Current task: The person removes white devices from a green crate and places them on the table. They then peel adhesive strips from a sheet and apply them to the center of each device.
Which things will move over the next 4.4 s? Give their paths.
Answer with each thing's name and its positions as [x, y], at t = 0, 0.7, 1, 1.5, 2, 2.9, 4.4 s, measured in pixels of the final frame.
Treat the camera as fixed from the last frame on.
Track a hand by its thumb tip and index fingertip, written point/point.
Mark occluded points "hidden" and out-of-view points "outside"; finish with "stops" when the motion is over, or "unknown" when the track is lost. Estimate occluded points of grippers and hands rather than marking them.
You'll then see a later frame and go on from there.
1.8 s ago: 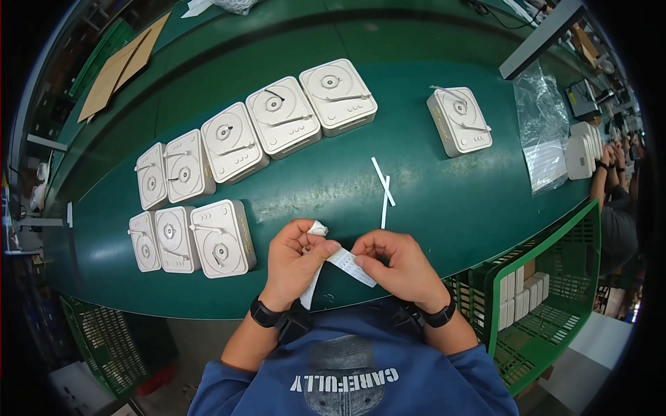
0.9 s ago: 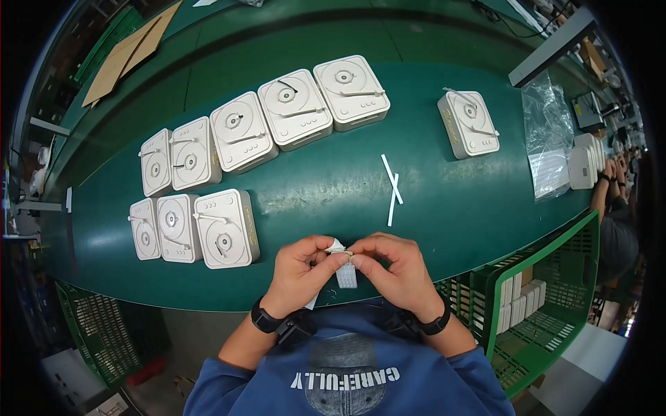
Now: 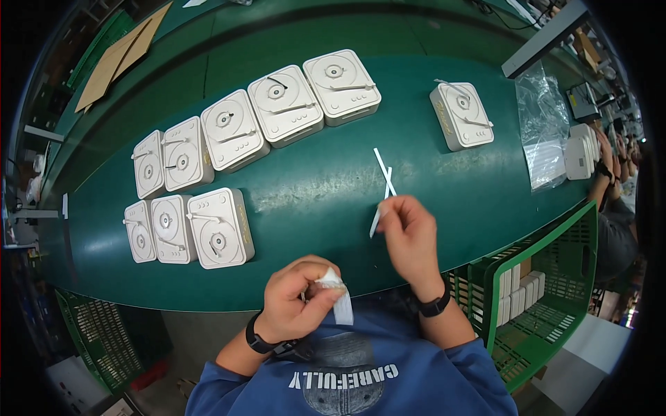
sheet of white strips: [340, 301] [342, 270] [341, 274] [327, 268] [333, 270] [335, 270] [328, 249]
thin white strip: hidden hidden [357, 252] [369, 205] stops
left hand: [341, 286]/[337, 276] [341, 269]/[336, 259] [348, 281]/[341, 271] [341, 268]/[335, 257] [347, 270]/[339, 260] [351, 276]/[343, 266] [336, 197]/[335, 208]
right hand: [378, 215]/[375, 216] [352, 260]/[353, 259] [361, 238]/[361, 243] [373, 216]/[369, 209] [352, 254]/[354, 256] [354, 264]/[347, 259] [401, 192]/[400, 191]

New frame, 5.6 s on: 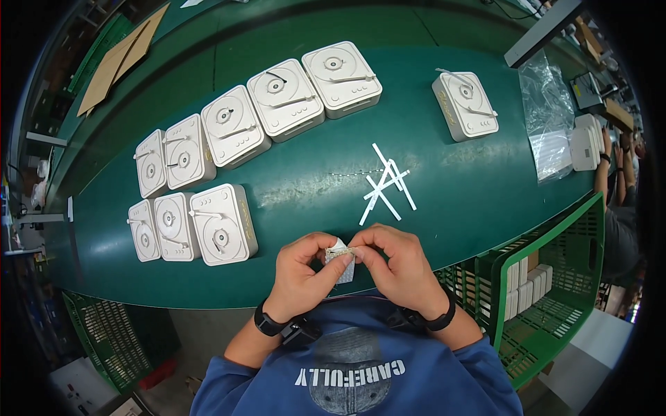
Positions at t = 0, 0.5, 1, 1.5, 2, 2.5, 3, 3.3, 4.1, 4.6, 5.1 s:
sheet of white strips: [342, 262] [335, 272] [339, 264] [335, 286] [341, 266] [343, 273] [338, 264] [339, 266] [343, 266] [343, 269] [332, 265]
thin white strip: hidden [380, 183] [353, 172] stops
left hand: [345, 261]/[341, 249] [340, 273]/[332, 261] [345, 264]/[341, 251] [351, 291]/[340, 280] [349, 266]/[342, 250] [351, 273]/[346, 263] [337, 262]/[331, 250] [349, 272]/[340, 262] [348, 265]/[339, 247] [341, 266]/[338, 257] [336, 270]/[328, 258]
right hand: [358, 248]/[355, 243] [390, 175]/[392, 172] [355, 253]/[351, 250] [386, 180]/[385, 180] [356, 252]/[351, 251] [364, 234]/[360, 232] [361, 227]/[358, 221] [354, 237]/[349, 240] [355, 251]/[350, 249] [355, 249]/[353, 251] [390, 183]/[390, 178]

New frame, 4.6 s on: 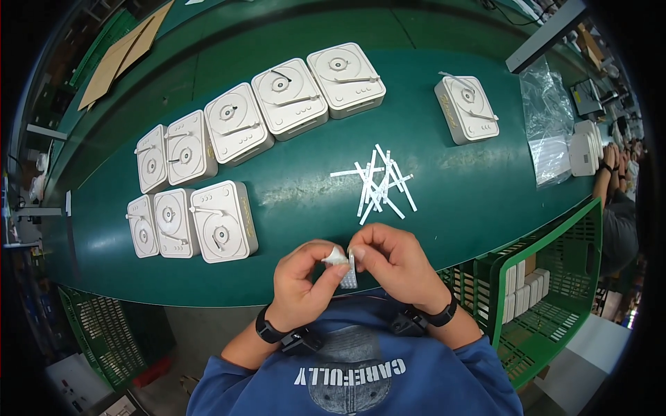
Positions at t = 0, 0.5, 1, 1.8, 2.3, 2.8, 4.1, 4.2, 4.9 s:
thin white strip: hidden hidden hidden hidden hidden [337, 268] [229, 298] [226, 298] [215, 283]
left hand: [343, 265]/[340, 256] [338, 268]/[330, 256] [350, 279]/[342, 269] [347, 269]/[344, 258] [354, 282]/[346, 274] [320, 256]/[312, 249] [197, 272]/[198, 268] [194, 271]/[195, 267] [195, 267]/[192, 259]
right hand: [356, 248]/[355, 251] [392, 184]/[392, 179] [355, 242]/[353, 243] [357, 262]/[357, 255] [365, 241]/[364, 246] [410, 164]/[409, 160] [333, 302]/[326, 276] [335, 290]/[330, 266] [415, 270]/[433, 248]

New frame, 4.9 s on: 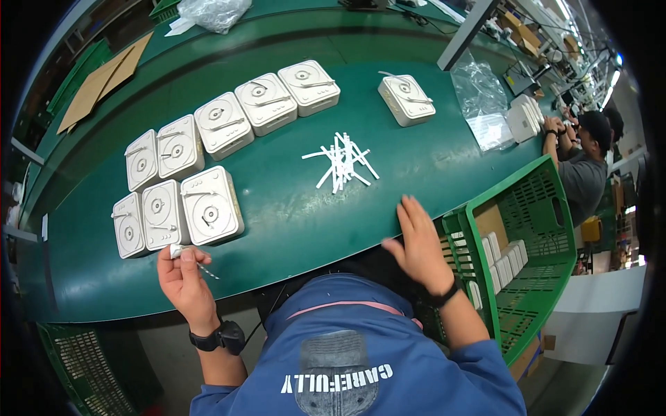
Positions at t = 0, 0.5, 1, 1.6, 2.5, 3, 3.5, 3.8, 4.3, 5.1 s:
white turntable-shaped device: [211, 206] [211, 207] [244, 204] [314, 194] [334, 212] [328, 210] [328, 207] [327, 207] [329, 203] [331, 200]
thin white strip: [203, 268] [205, 220] [243, 228] [276, 206] [311, 239] [299, 218] [313, 205] [319, 209] [321, 212] [315, 210]
left hand: [184, 251]/[180, 244] [204, 223]/[196, 211] [252, 234]/[243, 226] [285, 210]/[275, 204] [316, 245]/[313, 236] [309, 222]/[298, 212] [312, 211]/[311, 198] [314, 216]/[316, 203] stops
right hand: [390, 236]/[400, 211] [324, 213]/[316, 183] [356, 173]/[339, 155] [338, 196]/[330, 173] [343, 197]/[339, 177] [331, 213]/[332, 205] [334, 205]/[335, 202] [334, 211]/[336, 208] [336, 208]/[337, 207] [336, 206]/[335, 201]

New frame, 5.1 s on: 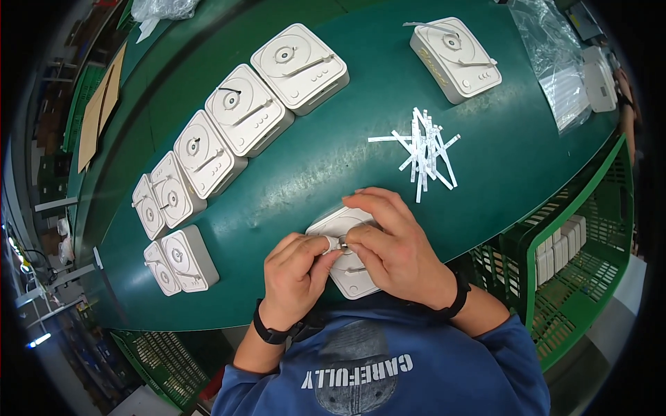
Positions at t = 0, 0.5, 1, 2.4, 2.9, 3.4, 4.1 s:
white turntable-shaped device: [348, 251] [347, 251] [348, 251] [346, 243] [347, 243] [352, 248] [403, 68]
thin white strip: [335, 248] [333, 246] [335, 246] [339, 246] [338, 248] [334, 246] [387, 7]
left hand: [336, 254]/[328, 246] [334, 250]/[327, 244] [334, 252]/[329, 244] [334, 252]/[333, 245] [334, 252]/[335, 245] [331, 250]/[327, 240] [315, 121]/[308, 104]
right hand: [359, 245]/[357, 239] [355, 246]/[353, 239] [357, 245]/[355, 239] [358, 251]/[353, 242] [355, 256]/[352, 246] [374, 284]/[361, 250] [424, 112]/[424, 70]

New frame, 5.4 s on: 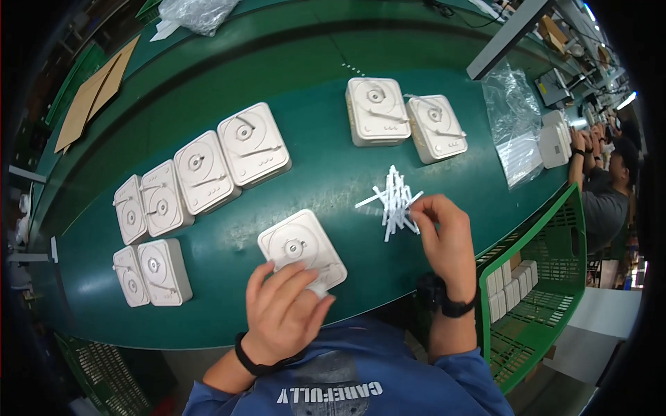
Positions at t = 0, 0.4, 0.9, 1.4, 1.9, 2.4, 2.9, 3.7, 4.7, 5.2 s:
white turntable-shaped device: [302, 253] [303, 252] [303, 252] [303, 252] [303, 252] [303, 252] [302, 254] [323, 271] stops
left hand: [323, 298]/[312, 295] [323, 311]/[327, 301] [312, 300]/[316, 294] [312, 297]/[317, 292] [316, 309]/[322, 305] [310, 309]/[309, 301] [263, 254]/[259, 246] [293, 280]/[294, 273] [299, 275]/[296, 268] [304, 270]/[299, 262]
right hand: [417, 215]/[419, 210] [339, 307]/[338, 307] [331, 293]/[325, 295] [328, 295]/[326, 296] [336, 313]/[336, 313] [330, 333]/[332, 328] [321, 256]/[325, 240] [334, 267]/[333, 258] [329, 271]/[328, 259] [328, 271]/[328, 261]

